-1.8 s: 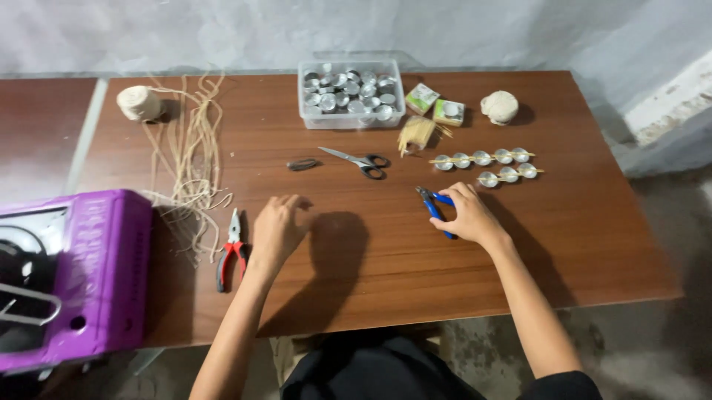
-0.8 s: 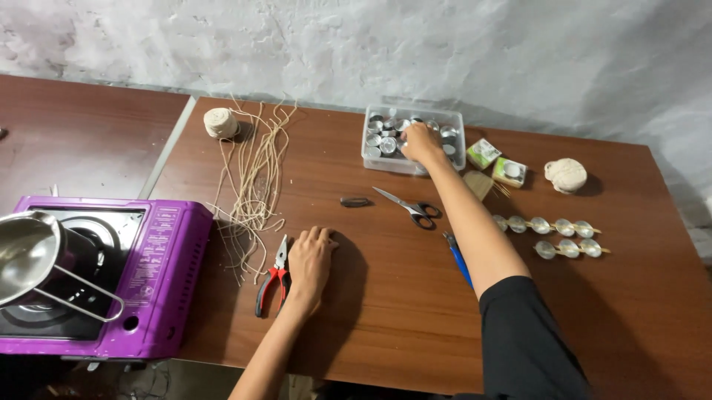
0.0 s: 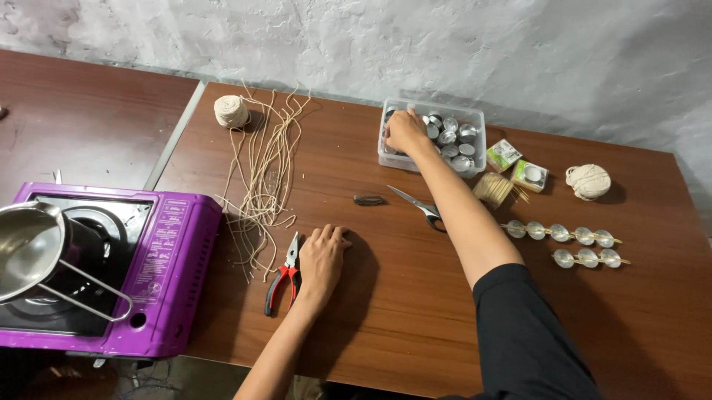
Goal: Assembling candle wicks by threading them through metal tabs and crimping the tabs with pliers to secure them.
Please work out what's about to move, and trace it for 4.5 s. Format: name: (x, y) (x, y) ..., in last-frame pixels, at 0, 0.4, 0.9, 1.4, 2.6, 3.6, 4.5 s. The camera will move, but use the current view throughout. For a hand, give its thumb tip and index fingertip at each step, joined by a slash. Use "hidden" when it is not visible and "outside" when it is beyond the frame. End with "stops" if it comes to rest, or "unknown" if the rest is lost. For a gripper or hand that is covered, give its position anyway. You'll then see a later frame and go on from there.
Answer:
small aluminium tealight cup: hidden hidden (391, 207) (382, 262) stops
left hand: (349, 244)/(341, 234) (348, 244)/(342, 234) (338, 267)/(327, 232) (349, 250)/(347, 244) (376, 215)/(372, 218) (373, 217)/(364, 224) (380, 218)/(374, 212)
right hand: (387, 137)/(387, 138) (389, 138)/(389, 139) (391, 209)/(398, 208) (384, 259)/(382, 244) (394, 216)/(397, 200) (378, 232)/(382, 217) (383, 223)/(393, 214)

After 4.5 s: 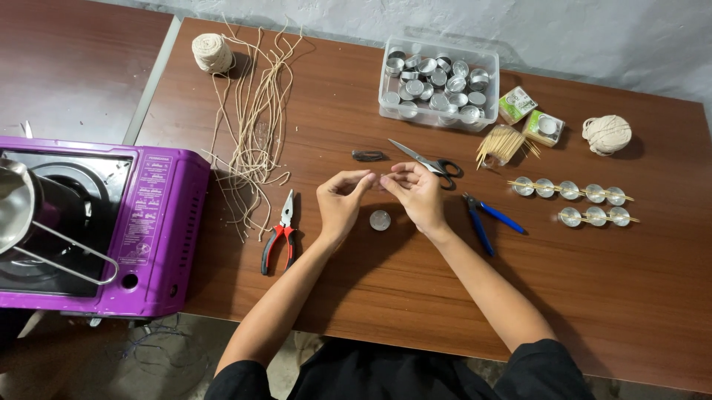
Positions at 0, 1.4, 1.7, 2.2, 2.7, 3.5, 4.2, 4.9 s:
blue-handled wire cutters: (485, 218) (485, 218) (485, 218) (485, 218) (485, 218) (485, 218) (482, 232) (428, 232)
thin bent wire: (377, 180) (381, 180) (386, 184) (390, 186) (397, 186) (382, 184) (399, 191) (398, 195)
left hand: (378, 174)/(371, 168) (376, 181)/(373, 175) (381, 189)/(377, 179) (379, 183)/(386, 176) (383, 190)/(397, 183) (370, 185)/(383, 185) (388, 195)/(397, 193) (389, 197)/(398, 195)
right hand: (381, 179)/(391, 169) (397, 175)/(396, 176) (400, 178)/(394, 178) (404, 177)/(403, 175) (402, 180)/(401, 177) (448, 185)/(453, 170) (466, 245)/(461, 228) (424, 240)/(410, 228)

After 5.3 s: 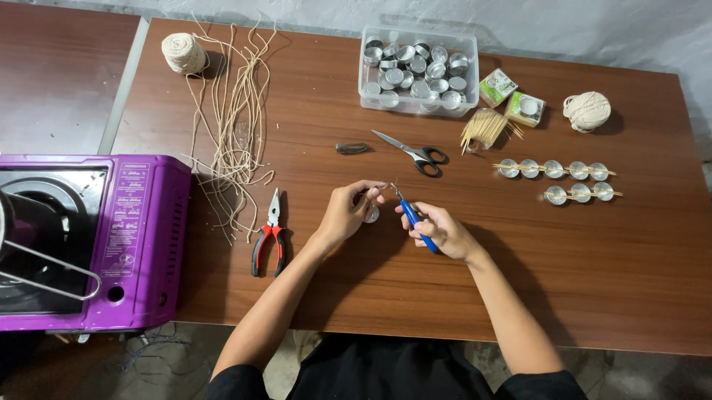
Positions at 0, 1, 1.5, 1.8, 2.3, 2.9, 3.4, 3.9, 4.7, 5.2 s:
blue-handled wire cutters: (413, 218) (412, 221) (410, 226) (408, 225) (409, 227) (442, 212) (456, 219) stops
left hand: (378, 190)/(386, 187) (380, 194)/(389, 190) (385, 199)/(383, 214) (385, 196)/(381, 214) (385, 195)/(377, 215) (343, 170)/(351, 174) (316, 177)/(307, 173) (316, 174)/(308, 170) (347, 184)/(341, 177) (347, 184)/(343, 180)
right hand: (413, 226)/(400, 219) (407, 229)/(397, 222) (408, 234)/(397, 224) (412, 231)/(395, 225) (409, 238)/(393, 219) (438, 236)/(444, 199) (438, 227)/(444, 195) (405, 167)/(409, 165) (461, 146)/(466, 152) (468, 143)/(474, 148)

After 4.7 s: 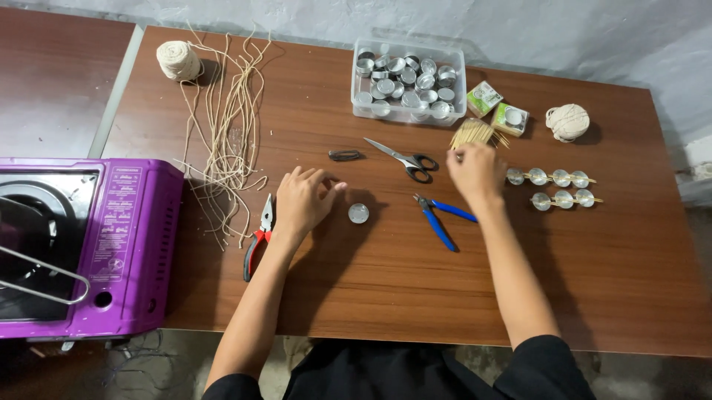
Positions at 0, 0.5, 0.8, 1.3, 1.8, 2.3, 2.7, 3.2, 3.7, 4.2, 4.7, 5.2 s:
pair of wooden toothpicks: hidden hidden hidden hidden hidden (390, 180) (375, 177) (370, 175) (368, 178) (364, 179) (352, 170) (354, 170)
left hand: (339, 189)/(334, 182) (340, 189)/(336, 185) (349, 201)/(346, 195) (365, 239)/(342, 197) (361, 236)/(351, 208) (386, 182)/(382, 171) (376, 175)/(371, 168) (371, 174)/(370, 170) (368, 174)/(362, 166) (363, 175)/(360, 173) (357, 170)/(352, 161) (359, 173)/(350, 159)
right hand: (449, 154)/(454, 159) (456, 151)/(462, 156) (454, 161)/(469, 153) (489, 159)/(487, 163) (489, 163)/(491, 159) (397, 190)/(396, 185) (384, 194)/(383, 190) (375, 188)/(373, 175) (372, 185)/(366, 177) (368, 184)/(364, 175) (368, 186)/(374, 185) (386, 188)/(389, 185)

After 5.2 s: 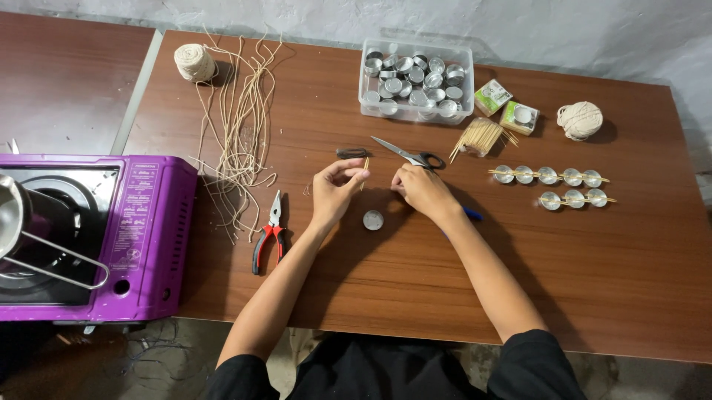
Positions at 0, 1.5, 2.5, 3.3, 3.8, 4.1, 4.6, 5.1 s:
pair of wooden toothpicks: (365, 170) (381, 177) (378, 176) (383, 177) stops
left hand: (370, 173)/(361, 160) (384, 183)/(381, 173) (381, 179)/(375, 169) (387, 185)/(382, 173) (385, 190)/(388, 179) stops
right hand: (397, 189)/(399, 185) (381, 188)/(379, 172) (382, 176)/(376, 172) (386, 179)/(382, 171) (390, 184)/(383, 178) (387, 182)/(384, 180) stops

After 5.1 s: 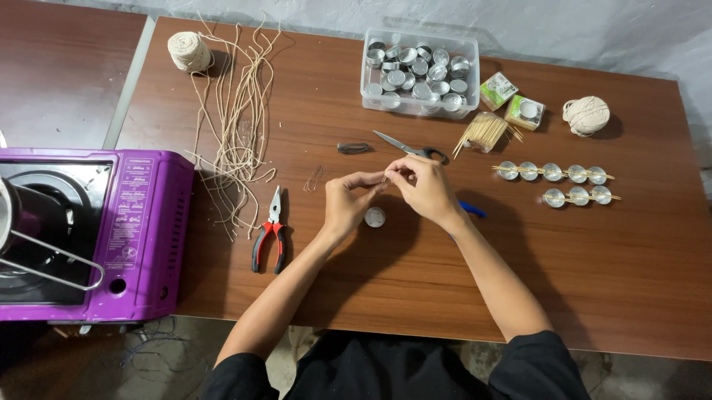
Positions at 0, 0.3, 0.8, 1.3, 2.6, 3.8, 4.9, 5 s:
pair of wooden toothpicks: (385, 179) (383, 180) (380, 180) (380, 179) (383, 176) (383, 180) (394, 200) (392, 196)
left hand: (389, 185)/(388, 174) (381, 188)/(385, 179) (379, 187)/(379, 180) (379, 187)/(377, 181) (383, 184)/(386, 176) (382, 186)/(384, 177) (378, 205)/(389, 201) (388, 205)/(393, 197)
right hand: (389, 174)/(388, 173) (386, 175)/(386, 175) (382, 178)/(382, 176) (381, 177)/(381, 176) (386, 174)/(385, 174) (388, 175)/(392, 177) (399, 199)/(400, 200) (398, 195)/(400, 197)

